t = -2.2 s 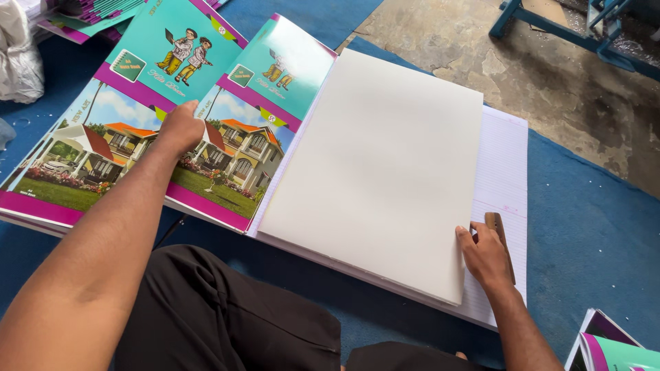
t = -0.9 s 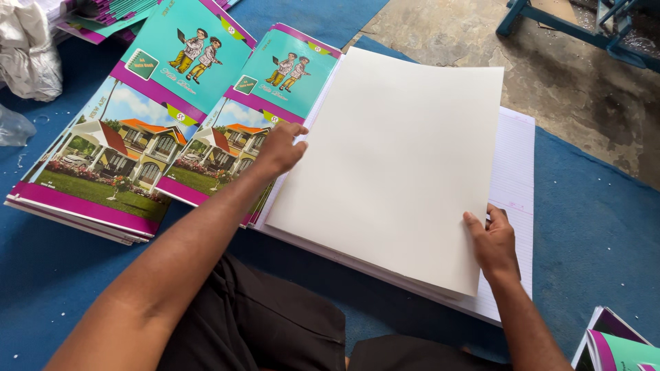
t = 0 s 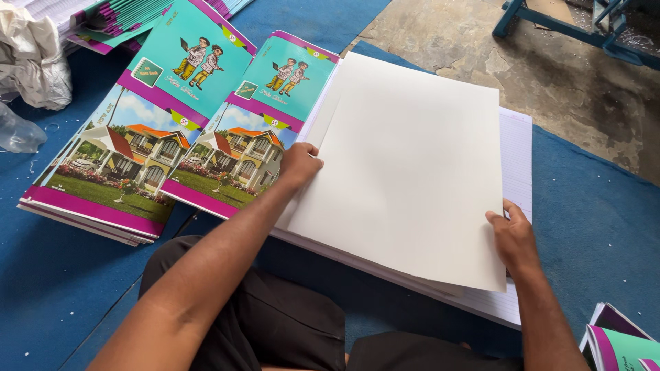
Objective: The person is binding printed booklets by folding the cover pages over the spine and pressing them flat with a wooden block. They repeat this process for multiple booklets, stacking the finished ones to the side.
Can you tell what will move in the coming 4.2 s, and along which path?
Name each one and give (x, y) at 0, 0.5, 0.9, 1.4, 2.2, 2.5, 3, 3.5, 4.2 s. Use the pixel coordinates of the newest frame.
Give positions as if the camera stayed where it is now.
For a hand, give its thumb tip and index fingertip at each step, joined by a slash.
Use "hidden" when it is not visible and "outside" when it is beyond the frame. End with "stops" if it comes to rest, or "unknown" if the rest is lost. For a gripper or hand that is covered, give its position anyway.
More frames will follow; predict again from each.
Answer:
printed teal and magenta booklet cover: (407, 170) (417, 173) (416, 177) (413, 170) (391, 138) (385, 135) (381, 140) (378, 146) (376, 150)
left hand: (322, 163)/(315, 154) (328, 167)/(324, 157) (329, 171)/(326, 160) (328, 173)/(334, 163) (358, 137)/(346, 164) (357, 140)/(329, 150) (349, 153)/(325, 148) (325, 154)/(323, 148) (324, 154)/(322, 148)
right hand: (491, 216)/(499, 205) (505, 207)/(513, 189) (503, 223)/(520, 203) (489, 183)/(500, 164) (356, 170)/(356, 148) (378, 143)/(382, 124) (370, 145)/(394, 113) (365, 151)/(390, 119) (361, 155)/(387, 123)

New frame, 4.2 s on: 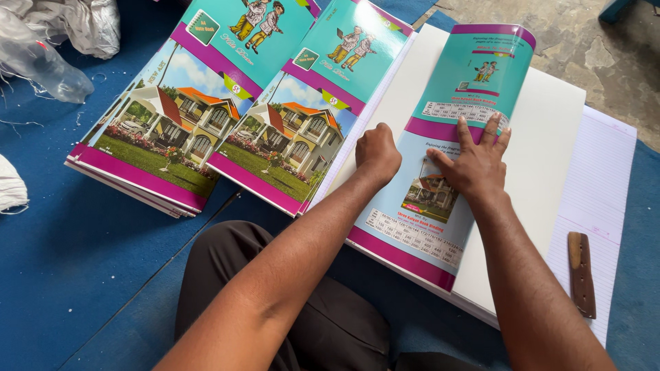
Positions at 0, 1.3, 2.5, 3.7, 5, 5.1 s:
brown wooden block: (582, 274) (582, 274) (578, 271) (484, 188) (530, 83) (530, 79)
left hand: (385, 149)/(384, 142) (427, 212)/(432, 148) (427, 214)/(447, 153) stops
right hand: (427, 155)/(462, 121) (432, 161)/(456, 131) (565, 265)/(595, 254) (486, 200)/(479, 175) (525, 96)/(536, 76) (525, 93)/(537, 73)

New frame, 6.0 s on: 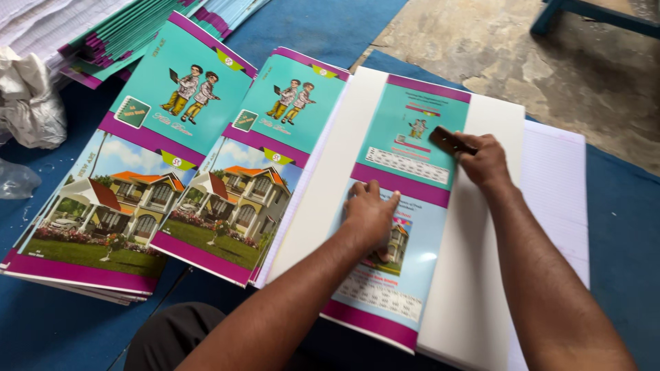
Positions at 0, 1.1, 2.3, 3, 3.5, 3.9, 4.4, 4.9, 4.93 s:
brown wooden block: (456, 144) (445, 338) (554, 327) stops
printed teal and magenta booklet cover: (399, 196) (398, 196) (396, 197) (383, 199) (348, 179) (301, 155) (253, 157) stops
left hand: (382, 263)/(397, 190) (386, 262)/(391, 188) (442, 258)/(424, 204) (427, 228)/(419, 230) (363, 172)/(360, 163) (265, 137)/(272, 113) (194, 154)/(201, 135) (192, 165)/(201, 143) (194, 166)/(202, 146)
right hand: (459, 155)/(458, 133) (443, 310)/(424, 287) (533, 292)/(538, 270) (517, 281)/(528, 274) (499, 281)/(517, 272) (496, 285)/(515, 273) (496, 283)/(515, 270) (480, 277)/(505, 274) (480, 277)/(506, 273)

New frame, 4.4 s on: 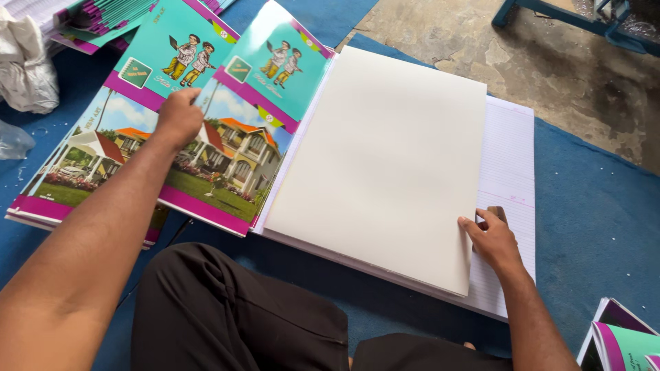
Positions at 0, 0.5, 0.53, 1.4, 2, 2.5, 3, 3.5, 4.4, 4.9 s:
printed teal and magenta booklet cover: (381, 167) (381, 167) (381, 167) (389, 160) (420, 175) (427, 172) (428, 163) (407, 141) (400, 147) (398, 150)
left hand: (195, 108)/(201, 92) (192, 121)/(200, 102) (194, 123)/(201, 105) (303, 139)/(299, 136) (334, 165)/(329, 151) (336, 169)/(337, 164) (351, 165)/(354, 155) (370, 147)/(354, 156) (353, 156)/(335, 148) (334, 151)/(336, 148)
right hand: (461, 221)/(477, 213) (448, 218)/(469, 218) (448, 217)/(470, 217) (480, 206)/(480, 198) (519, 203)/(518, 191) (507, 188)/(512, 167) (447, 188)/(441, 157) (376, 173)/(377, 151) (392, 148)/(418, 118) (384, 152)/(411, 123)

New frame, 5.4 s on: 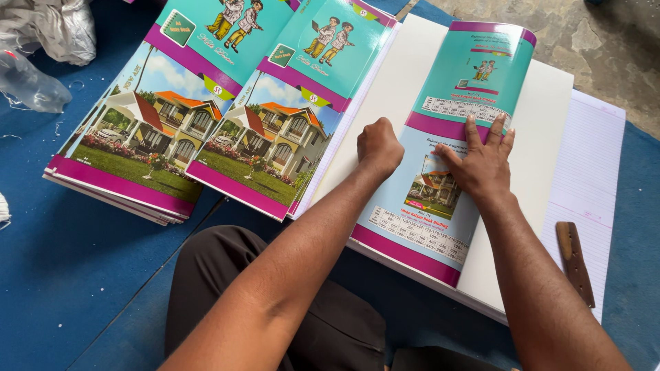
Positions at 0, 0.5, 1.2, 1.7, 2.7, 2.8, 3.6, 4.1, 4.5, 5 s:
brown wooden block: (574, 264) (574, 264) (574, 264) (574, 264) (573, 263) (574, 262) (496, 203) (488, 195) (497, 152) (507, 111)
left hand: (387, 144)/(387, 139) (398, 138)/(403, 137) (426, 189)/(429, 158) (430, 181)/(428, 154) (421, 192)/(447, 146) (421, 194)/(448, 147) (420, 193)/(446, 147) (417, 190)/(444, 145) (426, 175)/(444, 143) (424, 182)/(443, 143)
right hand: (435, 150)/(470, 119) (432, 153)/(467, 123) (436, 152)/(463, 125) (438, 153)/(462, 129) (556, 251)/(577, 236) (556, 255)/(580, 242) (493, 213)/(490, 186) (487, 207)/(480, 179) (496, 166)/(493, 139) (503, 127)/(505, 100)

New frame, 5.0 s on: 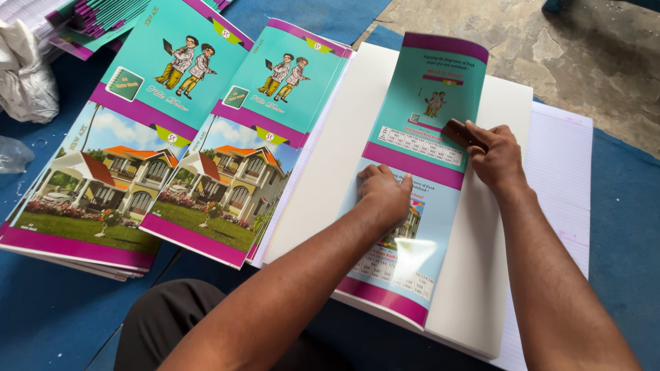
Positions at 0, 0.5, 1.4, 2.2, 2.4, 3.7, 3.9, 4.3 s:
brown wooden block: (466, 138) (477, 106) (484, 87) (466, 153) (460, 179) (446, 342) (470, 320) (561, 301)
left hand: (390, 217)/(407, 172) (385, 223)/(405, 176) (389, 218)/(402, 175) (383, 227)/(404, 172) (385, 225)/(402, 172) (383, 224)/(392, 184) (389, 211)/(393, 180) (427, 232)/(426, 202)
right hand: (470, 150)/(468, 123) (479, 122)/(484, 97) (484, 104)/(485, 85) (466, 163)/(462, 137) (460, 185)/(455, 159) (452, 324)/(424, 304) (465, 304)/(447, 282) (540, 272)/(544, 259)

